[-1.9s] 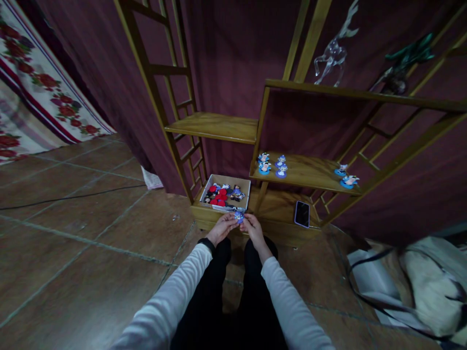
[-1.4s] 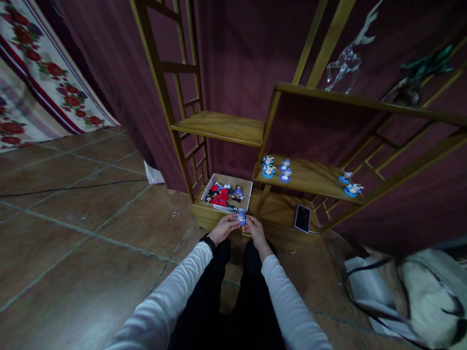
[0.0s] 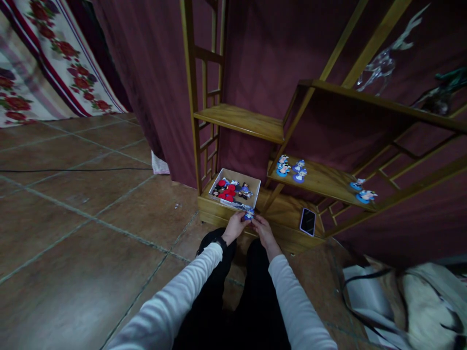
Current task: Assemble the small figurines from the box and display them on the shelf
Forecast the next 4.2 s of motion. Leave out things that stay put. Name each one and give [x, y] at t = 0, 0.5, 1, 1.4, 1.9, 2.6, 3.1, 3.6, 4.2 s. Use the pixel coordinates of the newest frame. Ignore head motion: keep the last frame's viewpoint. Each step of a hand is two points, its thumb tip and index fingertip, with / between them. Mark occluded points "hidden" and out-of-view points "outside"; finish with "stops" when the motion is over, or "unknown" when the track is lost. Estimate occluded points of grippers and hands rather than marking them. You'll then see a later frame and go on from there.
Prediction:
small purple and white figurine: [248, 215] [253, 216] [255, 218] [257, 219] [257, 218] [251, 214] stops

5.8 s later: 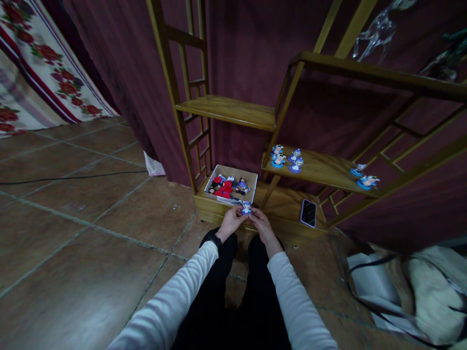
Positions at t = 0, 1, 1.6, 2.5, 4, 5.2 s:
small purple and white figurine: [247, 209] [246, 209] [249, 212] [255, 216] stops

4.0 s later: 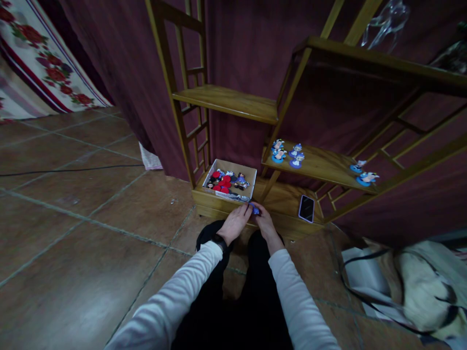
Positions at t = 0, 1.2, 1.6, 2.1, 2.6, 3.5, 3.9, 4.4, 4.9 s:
small purple and white figurine: [256, 211] [255, 211] [250, 207] [248, 203] [248, 201] [253, 208] [311, 187] [349, 170] [352, 170]
left hand: [245, 217]/[254, 208] [247, 216]/[255, 207] [248, 212]/[251, 205] [251, 212]/[252, 206] [250, 209]/[249, 204] [254, 216]/[252, 205] [254, 213]/[249, 198] [255, 212]/[253, 202] [255, 212]/[253, 205]
right hand: [253, 215]/[252, 204] [254, 217]/[253, 205] [252, 213]/[253, 206] [252, 210]/[253, 209] [252, 208]/[251, 207] [252, 209]/[253, 208] [308, 188]/[309, 187] [344, 171]/[350, 163] [349, 170]/[350, 165]

